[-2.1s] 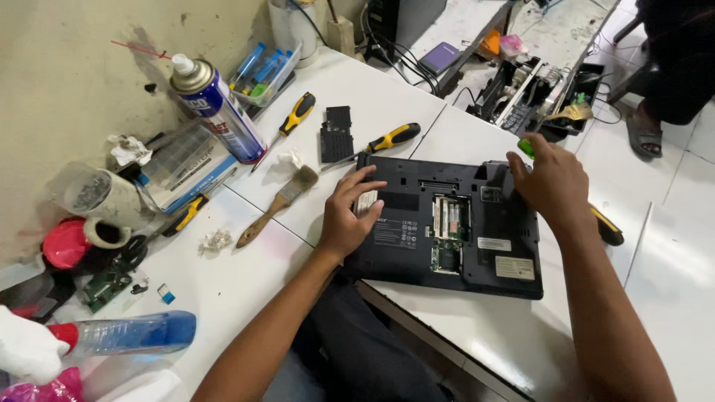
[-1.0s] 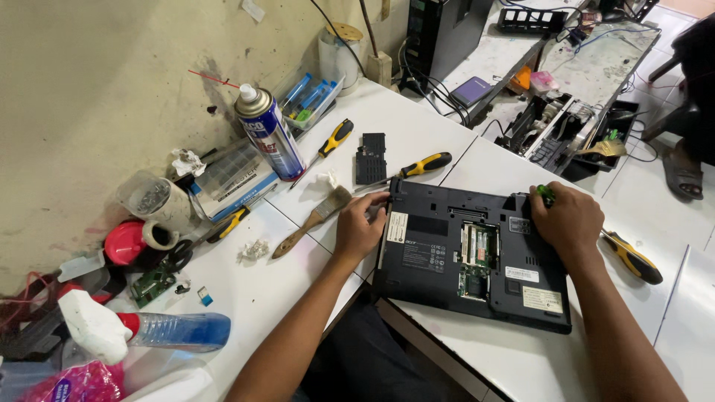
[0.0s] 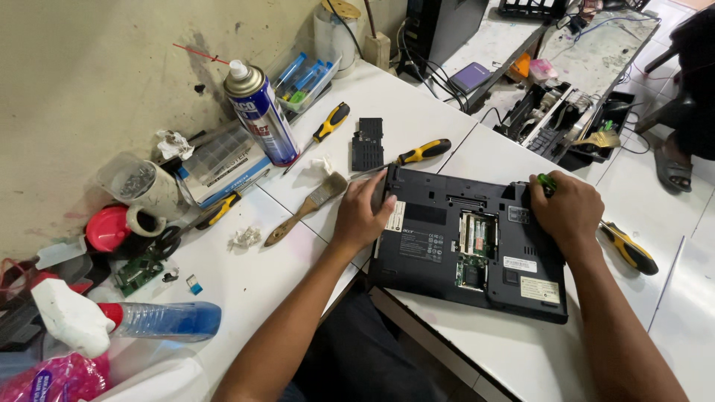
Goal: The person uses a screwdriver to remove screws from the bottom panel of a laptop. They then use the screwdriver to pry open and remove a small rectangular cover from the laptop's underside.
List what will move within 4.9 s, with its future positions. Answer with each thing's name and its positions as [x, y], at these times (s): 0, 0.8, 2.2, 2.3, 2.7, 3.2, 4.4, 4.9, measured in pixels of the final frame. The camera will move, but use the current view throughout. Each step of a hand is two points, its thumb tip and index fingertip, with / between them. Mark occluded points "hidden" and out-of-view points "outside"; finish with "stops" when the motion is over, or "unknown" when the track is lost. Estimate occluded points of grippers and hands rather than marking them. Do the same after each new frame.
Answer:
black laptop: [471, 243] [468, 256] [459, 258] [459, 258] [459, 258] [459, 258] [473, 253] [471, 253]
long green-handled screwdriver: [549, 183] [538, 188] [417, 148] [392, 142] [406, 152] [425, 165] [491, 196] [493, 196]
yellow and black screwdriver: [623, 243] [623, 243] [415, 142] [387, 133] [333, 148] [354, 151] stops
left hand: [392, 198]/[384, 170] [367, 186]/[373, 170] [349, 182]/[355, 171] [339, 180]/[342, 167] [315, 176]/[315, 163] [360, 186]/[359, 166] [415, 211]/[418, 194] [387, 183]/[392, 174]
right hand: [534, 177]/[549, 195] [524, 181]/[540, 199] [426, 152]/[420, 145] [398, 142]/[395, 140] [343, 158]/[340, 166] [422, 171]/[428, 160] [485, 201]/[493, 200] [491, 203]/[496, 200]

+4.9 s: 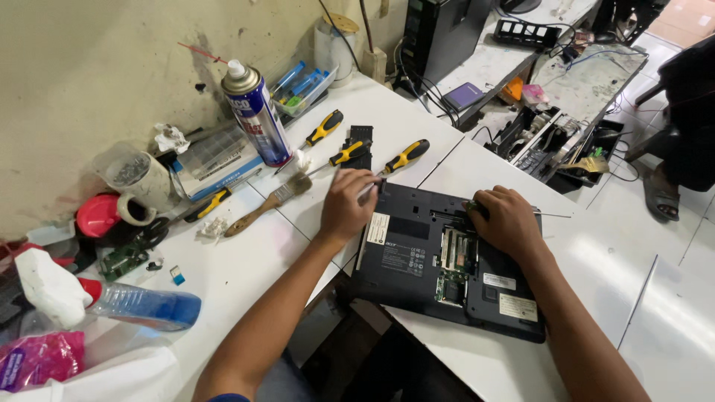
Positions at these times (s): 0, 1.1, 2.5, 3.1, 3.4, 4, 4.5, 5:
black laptop: [449, 259] [478, 260] stops
black vented cover panel: [357, 147] [355, 145] [441, 254] [452, 268] [452, 272] [456, 276] [455, 276] [459, 272]
yellow and black screwdriver: [344, 155] [342, 142] [330, 139] stops
left hand: [373, 189]/[378, 181] [359, 168]/[348, 165] [444, 268]/[442, 228] [436, 329]/[467, 244] [440, 318]/[467, 238] [453, 322]/[475, 241] [450, 316]/[470, 269] [458, 311]/[470, 273]

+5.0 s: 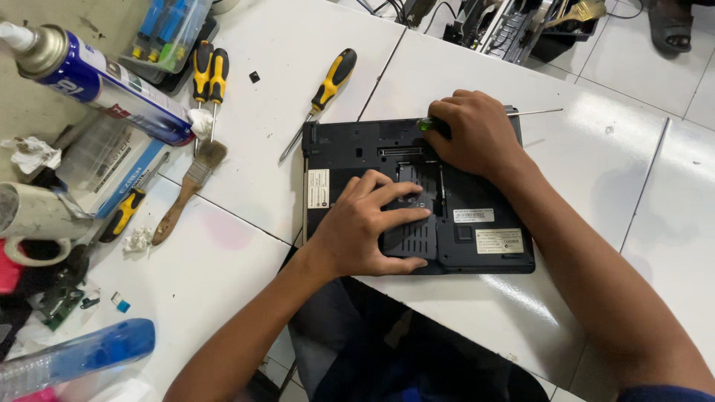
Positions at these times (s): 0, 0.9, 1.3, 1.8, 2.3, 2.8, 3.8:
black vented cover panel: [414, 219] [419, 213] [420, 212] [418, 214] [415, 215] [418, 214] [398, 197]
left hand: [422, 263]/[429, 214] [430, 265]/[433, 219] [432, 264]/[430, 225] [428, 265]/[427, 229] [423, 266]/[422, 230] [432, 266]/[426, 231] [380, 232]/[378, 154]

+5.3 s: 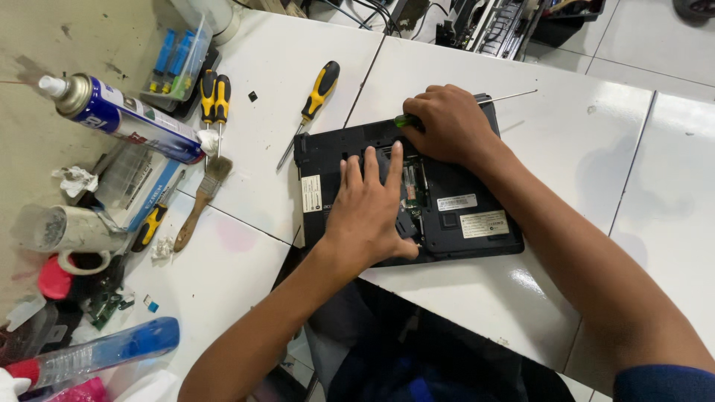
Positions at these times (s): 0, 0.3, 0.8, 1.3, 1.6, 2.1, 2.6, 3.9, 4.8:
black vented cover panel: [400, 207] [416, 208] [414, 210] [413, 208] [412, 209] [403, 206] [400, 203] [406, 209] [408, 208]
left hand: [408, 247]/[396, 145] [412, 259]/[428, 143] [410, 255]/[428, 156] [408, 253]/[421, 172] [408, 250]/[417, 174] [418, 244]/[417, 173] [416, 250]/[410, 171] [416, 258]/[419, 145] [413, 263]/[428, 163]

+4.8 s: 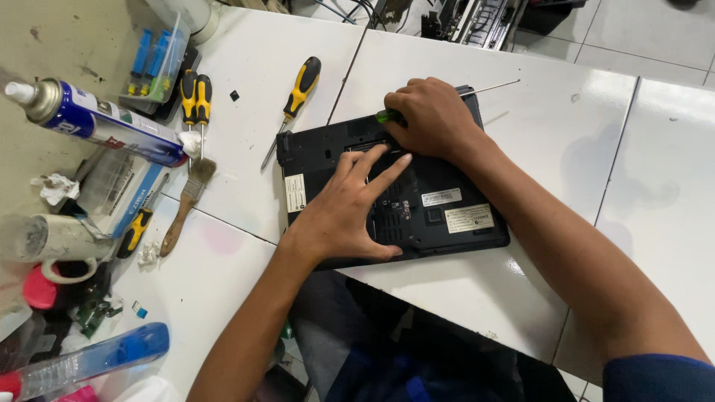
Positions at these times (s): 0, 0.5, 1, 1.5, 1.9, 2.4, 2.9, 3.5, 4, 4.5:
long green-handled screwdriver: [388, 116] [388, 115] [389, 116] [390, 115] [398, 110] [395, 186] [396, 173] [412, 143] [420, 137] [416, 133]
left hand: [397, 260]/[409, 158] [394, 255]/[411, 212] [398, 254]/[404, 207] [393, 258]/[381, 152] [395, 258]/[385, 150] [362, 236]/[346, 140] [369, 223]/[354, 152] [373, 220]/[358, 149] [381, 236]/[368, 158] [388, 259]/[391, 193]
right hand: [393, 124]/[387, 108] [390, 123]/[389, 111] [389, 123]/[389, 111] [387, 124]/[391, 108] [387, 120]/[392, 105] [395, 248]/[379, 156] [394, 225]/[371, 149] [403, 159]/[410, 151] [404, 154]/[405, 146] [397, 158]/[406, 157]

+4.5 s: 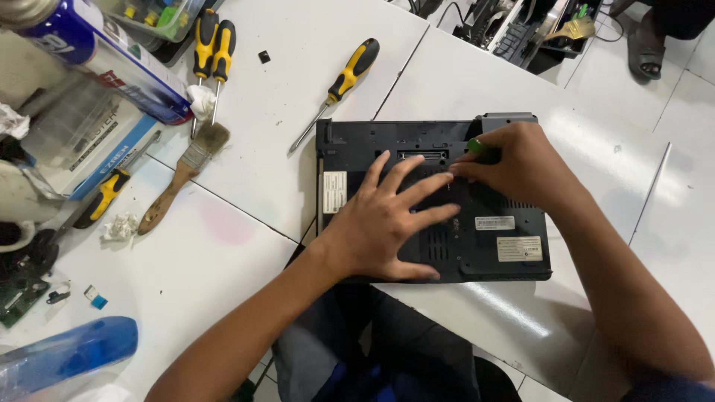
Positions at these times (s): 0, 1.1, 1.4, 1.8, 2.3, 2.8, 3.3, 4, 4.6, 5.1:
long green-handled screwdriver: [483, 148] [596, 153] [580, 148] [590, 145] [590, 135] [542, 99] [524, 124] [534, 120] [552, 121] [521, 123]
left hand: [437, 277]/[456, 208] [453, 252]/[457, 225] [454, 252]/[460, 221] [451, 251]/[458, 219] [453, 252]/[459, 220] [451, 254]/[457, 218] [452, 258]/[459, 221] [454, 256]/[461, 217] [452, 257]/[458, 215] [454, 256]/[458, 203]
right hand: [455, 170]/[463, 171] [626, 136]/[621, 140] [604, 123]/[601, 129] [617, 119]/[615, 126] [601, 103]/[609, 116] [543, 93]/[535, 92] [526, 135]/[526, 117] [517, 98]/[558, 105] [540, 111]/[572, 106] [517, 106]/[534, 113]

